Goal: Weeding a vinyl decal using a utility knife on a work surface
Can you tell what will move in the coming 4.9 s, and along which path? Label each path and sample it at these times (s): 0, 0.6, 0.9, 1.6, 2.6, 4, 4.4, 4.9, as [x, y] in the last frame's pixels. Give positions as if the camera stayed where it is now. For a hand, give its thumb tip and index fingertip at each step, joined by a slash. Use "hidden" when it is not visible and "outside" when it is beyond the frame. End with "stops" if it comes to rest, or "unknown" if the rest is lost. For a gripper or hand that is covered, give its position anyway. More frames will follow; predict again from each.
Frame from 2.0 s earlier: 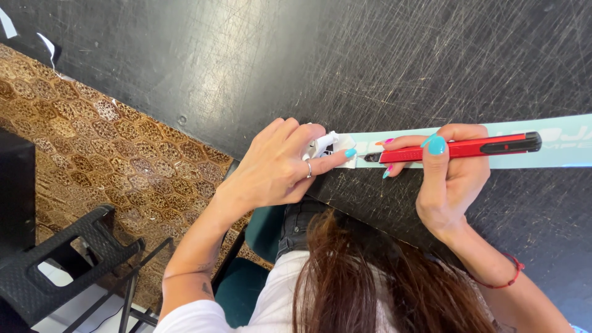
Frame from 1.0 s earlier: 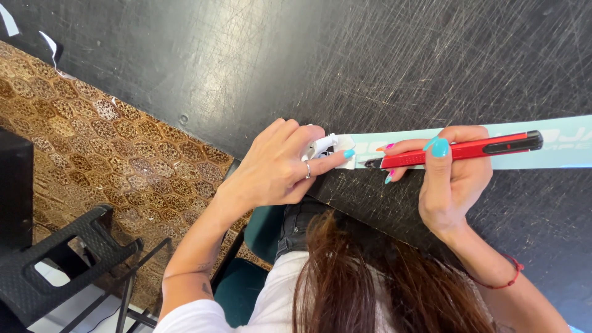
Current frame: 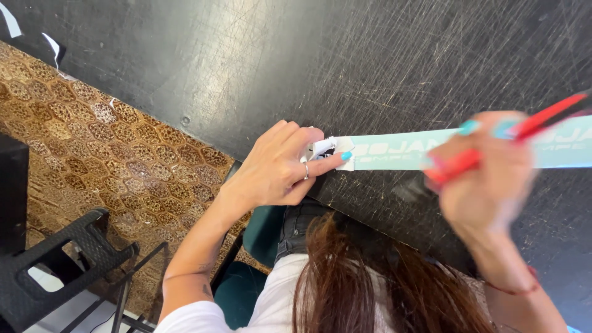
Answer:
red utility knife: [495, 146] [382, 205] [379, 206] [378, 206] [382, 205] [216, 166] [182, 122] [178, 120]
crumpled white vinyl scrap: [327, 150] [327, 148] [324, 149] [313, 148] [312, 146] [178, 168] [123, 156] [156, 134]
left hand: [315, 162]/[344, 157] [312, 163]/[337, 158] [307, 163]/[331, 157] [291, 161]/[317, 155] [297, 164]/[324, 157] [156, 182]/[143, 146] [32, 162]/[27, 144] [135, 149]/[117, 129]
right hand: [487, 132]/[481, 137] [352, 190]/[355, 156] [347, 188]/[355, 153] [347, 187]/[356, 153] [350, 193]/[350, 158] [198, 159]/[193, 159] [154, 135]/[172, 137] [165, 133]/[169, 102]

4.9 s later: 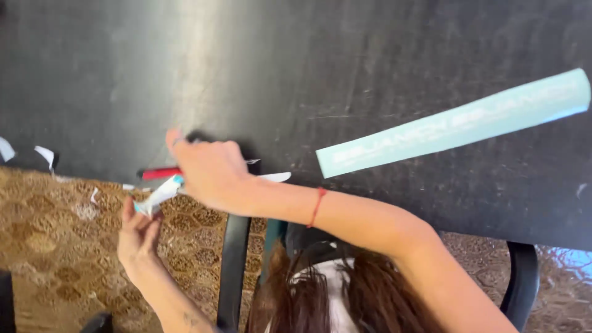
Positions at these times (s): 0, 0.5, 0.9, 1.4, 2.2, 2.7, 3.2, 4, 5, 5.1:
red utility knife: [190, 170] [210, 157] [418, 89] [489, 48] [499, 32] [494, 36] [504, 37] [511, 39] [521, 38] [520, 39]
light blue decal strip with white lettering: [458, 127] [458, 127] [458, 127] [503, 118] [506, 107] stops
crumpled white vinyl scrap: [161, 194] [177, 175] [185, 167] stops
left hand: [142, 213]/[123, 199] [102, 258]/[92, 249] [261, 195]/[256, 179] [392, 133]/[400, 92] [399, 99]/[412, 68] [402, 99]/[412, 70] [400, 101]/[419, 66] [404, 79]/[426, 60] [415, 64]/[420, 62] [412, 62]/[419, 62]
right hand: [181, 183]/[180, 157] [207, 167]/[204, 160] [415, 69]/[372, 84] [462, 47]/[459, 42] [472, 33]/[480, 34] [470, 35]/[479, 38] [474, 38]/[482, 41] [474, 41]/[480, 44] [482, 39]/[484, 47] [480, 41]/[477, 54]

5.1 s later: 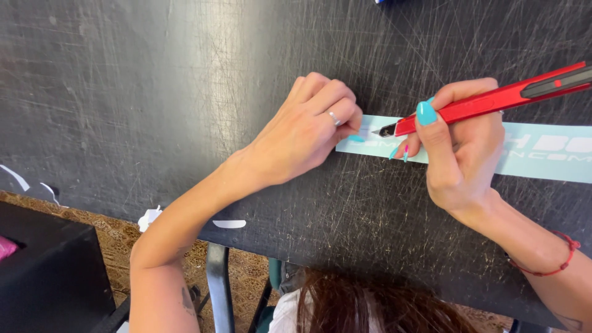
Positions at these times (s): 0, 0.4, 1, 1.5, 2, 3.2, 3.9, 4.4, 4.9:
red utility knife: [488, 102] [485, 101] [454, 105] [457, 110] [459, 109] [463, 116] [462, 117] [464, 118] [468, 117]
left hand: [349, 120]/[351, 126] [324, 130]/[326, 133] [320, 149]/[351, 123] [327, 153]/[355, 126] [329, 159]/[355, 130] [361, 197]/[354, 152] [364, 187]/[352, 143] [363, 187]/[352, 143] [364, 185]/[366, 141]
right hand: [426, 106]/[430, 116] [422, 108]/[431, 109] [415, 105]/[427, 105] [412, 109]/[407, 135] [411, 108]/[414, 122] [420, 116]/[426, 124] [418, 119]/[422, 131] [420, 114]/[428, 119] [420, 118]/[415, 147]

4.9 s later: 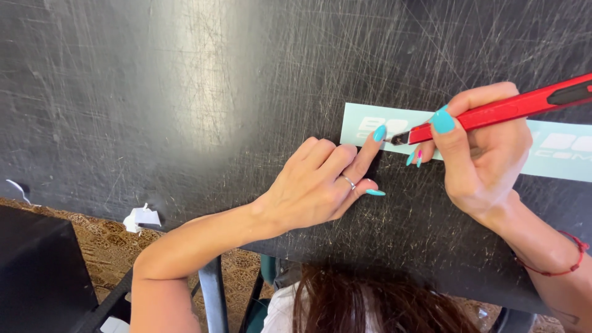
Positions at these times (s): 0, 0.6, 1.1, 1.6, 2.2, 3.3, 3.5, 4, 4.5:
red utility knife: [495, 112] [567, 131] [543, 99] [549, 96] [550, 101] [561, 105] [569, 103] [567, 110] outside
left hand: [375, 182]/[380, 135] [357, 152]/[361, 151] [391, 180]/[389, 136] [389, 173]/[390, 133] [388, 173]/[390, 135] [375, 138]/[405, 124] [370, 139]/[410, 123] [391, 132]/[398, 128] [413, 206]/[421, 195]
right hand: [443, 112]/[432, 142] [520, 121]/[522, 112] [482, 100]/[465, 118] [482, 93]/[480, 100] [493, 94]/[484, 107] [481, 101]/[485, 106] [492, 100]/[490, 110] [505, 111]/[502, 107] outside

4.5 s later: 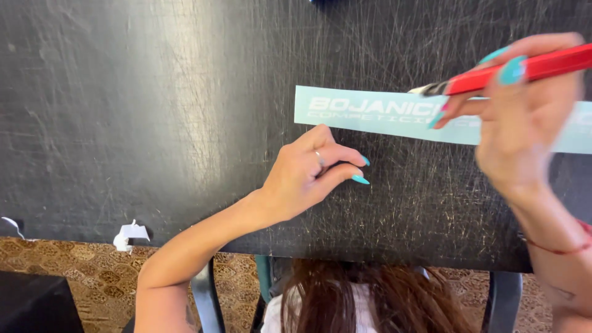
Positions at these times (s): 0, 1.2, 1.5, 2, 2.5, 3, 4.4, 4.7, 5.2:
red utility knife: [518, 72] [480, 61] [478, 64] [505, 74] [468, 171] [445, 85] [444, 82] [450, 79] [461, 81]
left hand: [357, 171]/[361, 160] [373, 159]/[368, 109] [372, 159]/[368, 109] [371, 139]/[367, 96] [340, 165]/[341, 140] [349, 155]/[342, 125] [354, 156]/[346, 117] [354, 148]/[347, 109] [350, 146]/[354, 113]
right hand: [506, 63]/[509, 55] [432, 66]/[429, 79] [429, 68]/[424, 89] [449, 88]/[445, 89] [401, 171]/[389, 169] [406, 86]/[403, 95] [409, 81]/[411, 87] [408, 80]/[410, 87] [409, 87]/[411, 91]

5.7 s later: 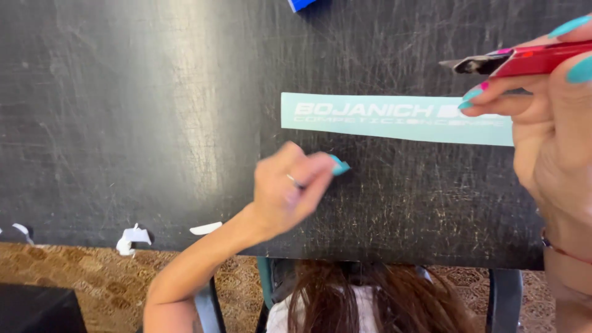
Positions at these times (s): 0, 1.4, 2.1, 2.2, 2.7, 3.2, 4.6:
red utility knife: [541, 59] [392, 6] [397, 20] [398, 21] [396, 15] [404, 9] [393, 24]
left hand: [329, 161]/[333, 164] [354, 142]/[354, 111] [360, 141]/[364, 116] [359, 142]/[364, 116] [360, 142]/[364, 116] [361, 142]/[364, 116] [357, 145]/[362, 117]
right hand: [568, 66]/[543, 40] [376, 35]/[380, 23] [389, 40]/[391, 31] [392, 39]/[392, 30] [390, 42]/[392, 36] [392, 26]/[395, 21] [389, 41]/[387, 39]

